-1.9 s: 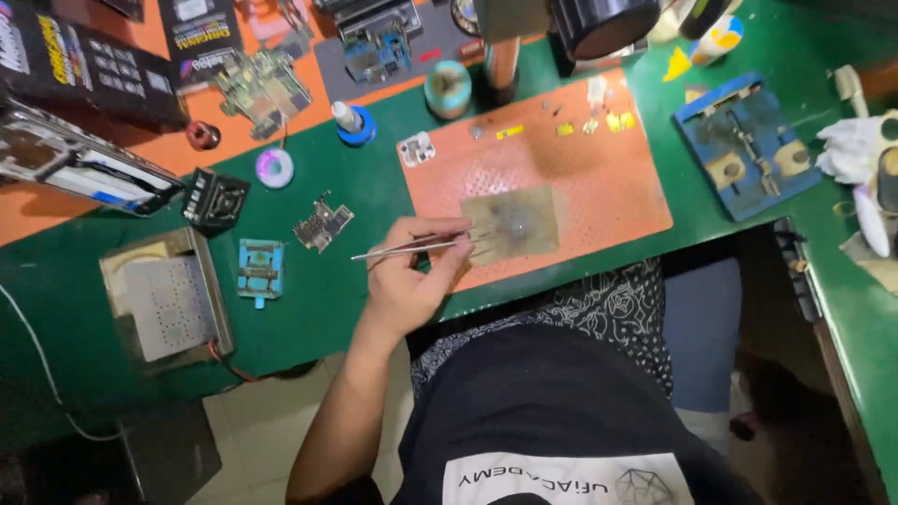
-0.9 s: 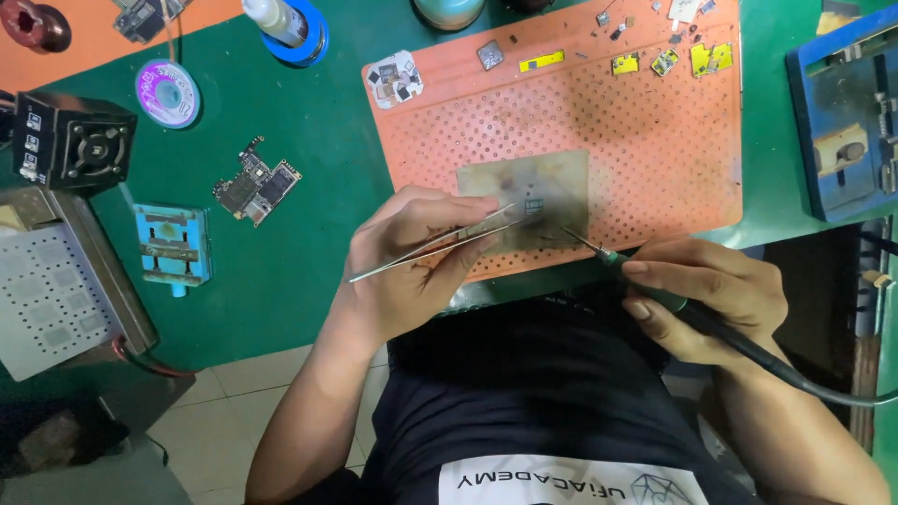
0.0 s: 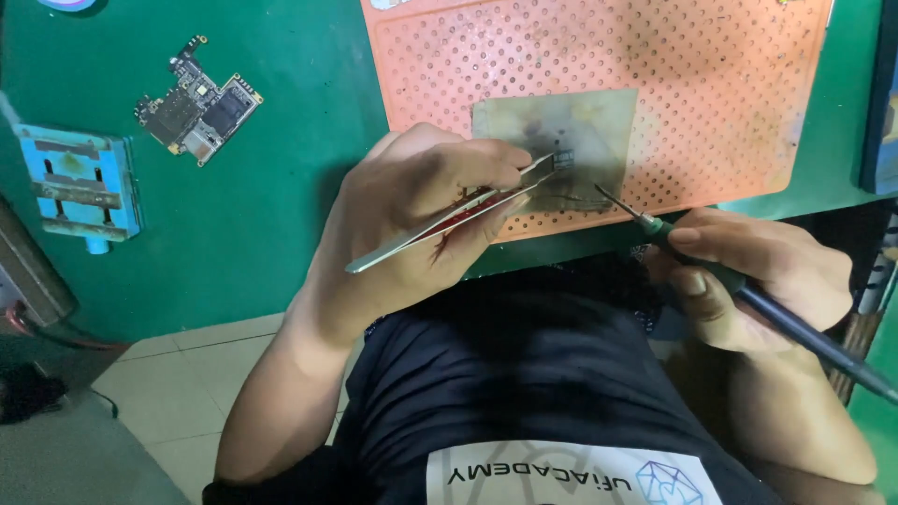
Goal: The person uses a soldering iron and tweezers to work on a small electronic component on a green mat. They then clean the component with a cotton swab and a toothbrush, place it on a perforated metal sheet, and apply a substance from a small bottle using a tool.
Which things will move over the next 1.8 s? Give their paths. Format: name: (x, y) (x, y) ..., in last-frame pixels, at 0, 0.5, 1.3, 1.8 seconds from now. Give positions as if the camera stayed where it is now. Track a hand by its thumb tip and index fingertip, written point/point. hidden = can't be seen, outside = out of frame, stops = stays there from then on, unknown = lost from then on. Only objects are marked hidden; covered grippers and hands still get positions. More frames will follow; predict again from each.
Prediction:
metal tweezers: (452, 216) (462, 240) (467, 233) (466, 234)
soldering iron with green and black handle: (723, 274) (696, 269) (686, 260) (686, 263)
right hand: (692, 269)/(685, 243) (655, 255)/(660, 224) (638, 252)/(649, 213) (638, 253)/(653, 213)

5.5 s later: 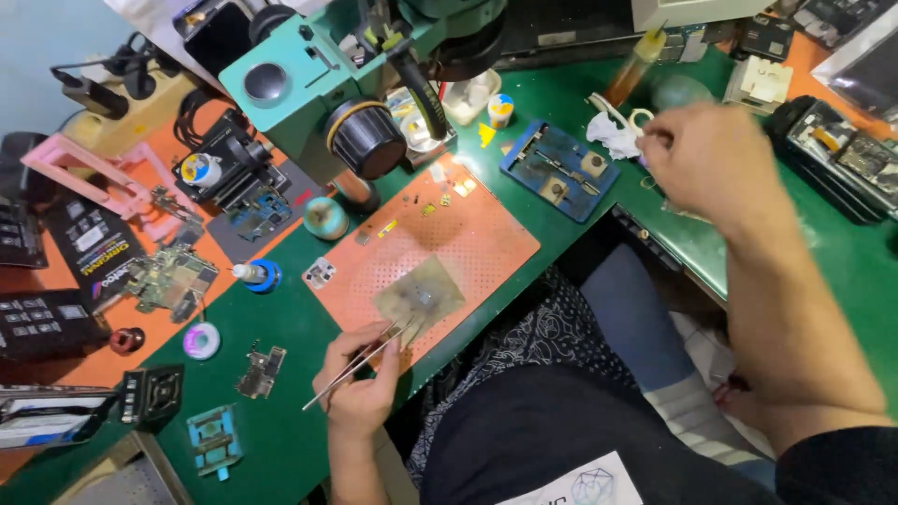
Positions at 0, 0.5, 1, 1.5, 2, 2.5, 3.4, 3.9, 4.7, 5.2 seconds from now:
metal tweezers: (358, 365) (366, 363) (369, 357) (362, 361) (372, 346) (377, 350) (370, 362) (364, 357) (506, 261) (604, 164)
purple and white toothbrush: hidden (648, 167) (598, 210) (546, 254) (492, 300) (492, 325) (473, 319) (480, 300) (628, 161) (617, 167)
crumpled white tissue: (613, 133) (613, 133) (613, 133) (613, 133) (613, 133) (613, 133) (613, 133) (613, 133) (613, 133) (673, 107)
left hand: (395, 342)/(380, 335) (398, 338)/(380, 333) (400, 332)/(383, 332) (392, 338)/(374, 338) (398, 328)/(383, 320) (399, 327)/(385, 326) (391, 335)/(380, 336) (391, 340)/(376, 335) (484, 272)/(487, 262) (552, 182)/(558, 174)
right hand: (644, 117)/(643, 125) (653, 169)/(667, 169) unknown

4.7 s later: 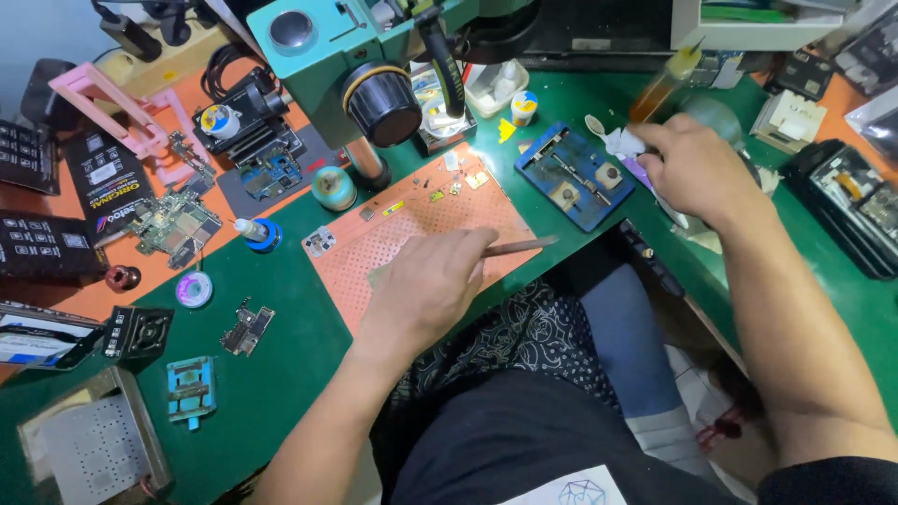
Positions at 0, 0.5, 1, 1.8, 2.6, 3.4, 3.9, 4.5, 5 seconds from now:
metal tweezers: (502, 250) (627, 165) (594, 133) stops
crumpled white tissue: (623, 143) (689, 123) (389, 286) (412, 225) (391, 282) (426, 255) (419, 272) (409, 294) (415, 302)
left hand: (478, 256)/(483, 246) (562, 180)/(569, 173) (384, 328)/(382, 318) (387, 288)/(390, 300) (397, 303)/(389, 294) (404, 293)/(402, 291) (400, 296)/(399, 293) (408, 287)/(406, 281) (412, 297)/(409, 282)
right hand: (646, 157)/(640, 123) (705, 138)/(724, 125) (421, 298)/(403, 290) (434, 233)/(439, 223) (412, 286)/(402, 284) (436, 243)/(434, 243) (419, 296)/(412, 283) (424, 293)/(417, 272) (421, 284)/(421, 283)

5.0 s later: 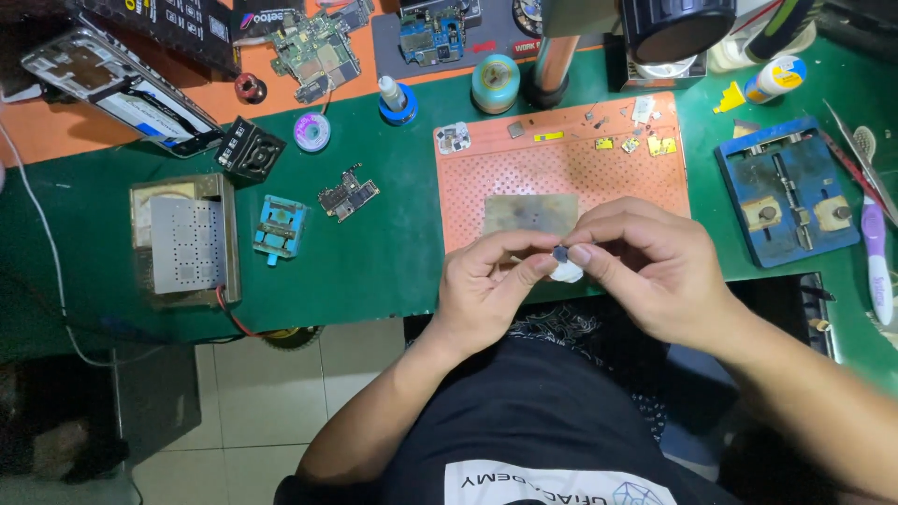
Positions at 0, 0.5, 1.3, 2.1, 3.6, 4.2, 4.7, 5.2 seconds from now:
crumpled white tissue: (565, 269) (566, 284) (589, 310) (628, 302) (603, 309) (456, 284) (323, 262) (323, 262)
small dark chip: (561, 254) (564, 260) (564, 293) (534, 289) (563, 291) (339, 282) (365, 290) (388, 294)
stained beige square pad: (530, 224) (530, 224) (530, 224) (530, 224) (530, 224) (530, 224) (512, 231) (530, 253)
left hand: (551, 257)/(555, 238) (561, 264)/(555, 251) (565, 307)/(543, 273) (530, 299)/(496, 205) (566, 304)/(563, 280) (333, 296)/(312, 266) (351, 297)/(333, 272) (375, 303)/(363, 279)
right hand: (573, 250)/(573, 248) (573, 265)/(570, 268) (589, 302)/(585, 286) (648, 278)/(652, 267) (599, 283)/(583, 278) (464, 275)/(457, 263) (512, 204)/(493, 185) (559, 235)/(549, 232)

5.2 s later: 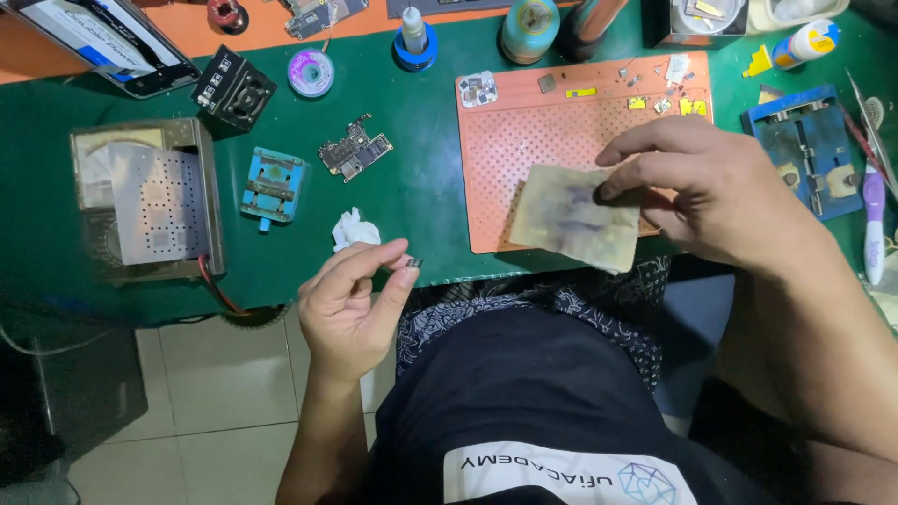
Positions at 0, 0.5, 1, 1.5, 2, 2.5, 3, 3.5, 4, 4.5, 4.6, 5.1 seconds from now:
crumpled white tissue: (355, 230) (355, 230) (355, 230) (553, 188) (608, 195) (748, 201) outside stops
small dark chip: (414, 262) (388, 236) (276, 229) (417, 255) (496, 226) (562, 202) (561, 193) stops
stained beige square pad: (577, 216) (581, 215) (580, 194) stops
left hand: (411, 272)/(399, 244) (397, 245)/(380, 219) (296, 239)/(255, 215) (408, 261)/(368, 234) (570, 205)/(579, 198) (577, 196)/(576, 186) (560, 277)/(562, 268) (441, 248)/(442, 232) (496, 316)/(499, 305) (522, 306)/(521, 293) (524, 297)/(523, 286) (529, 311)/(519, 303)
right hand: (616, 196)/(606, 193) (629, 206)/(627, 186) (514, 190)/(507, 158) (555, 220)/(540, 203) (644, 212)/(630, 201) (811, 252)/(825, 235) (609, 298)/(603, 280) (510, 269)/(508, 259) (560, 373)/(542, 341) (606, 308)/(599, 286) (593, 316)/(582, 293) (587, 311)/(583, 276)

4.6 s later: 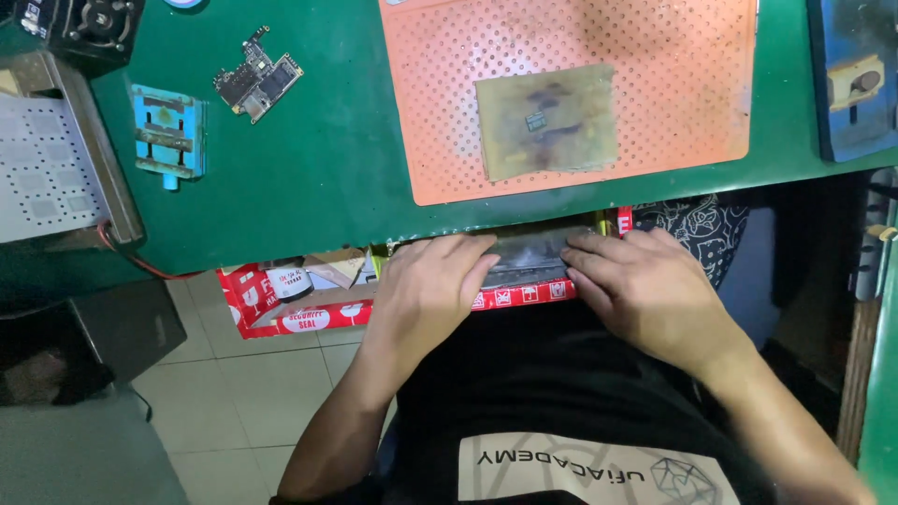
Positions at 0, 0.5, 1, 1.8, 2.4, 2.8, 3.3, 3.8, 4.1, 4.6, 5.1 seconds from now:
red and white cardboard box drawer: (425, 281) (425, 281) (425, 281) (425, 281) (425, 281) (425, 281) (411, 252) hidden hidden hidden hidden
perforated metal stencil: hidden hidden hidden hidden hidden (530, 283) (601, 231) (580, 227) (473, 208) (465, 149) (522, 146)
left hand: (489, 259)/(489, 244) (496, 274)/(488, 262) (479, 274)/(486, 240) (462, 249)/(481, 231) (467, 250)/(482, 234) (470, 264)/(473, 249) (490, 248)/(452, 222) (470, 257)/(440, 202) (456, 218)/(415, 148) (463, 139)/(431, 50) (522, 151)/(483, 51)
right hand: (577, 278)/(566, 249) (571, 271)/(570, 226) (565, 256)/(563, 224) (554, 260)/(565, 221) (505, 288)/(514, 240) (530, 308)/(538, 290) (654, 226)/(631, 237) (622, 239)/(604, 235) (569, 225)/(559, 204) (542, 117)/(544, 107) (578, 152)/(580, 97)

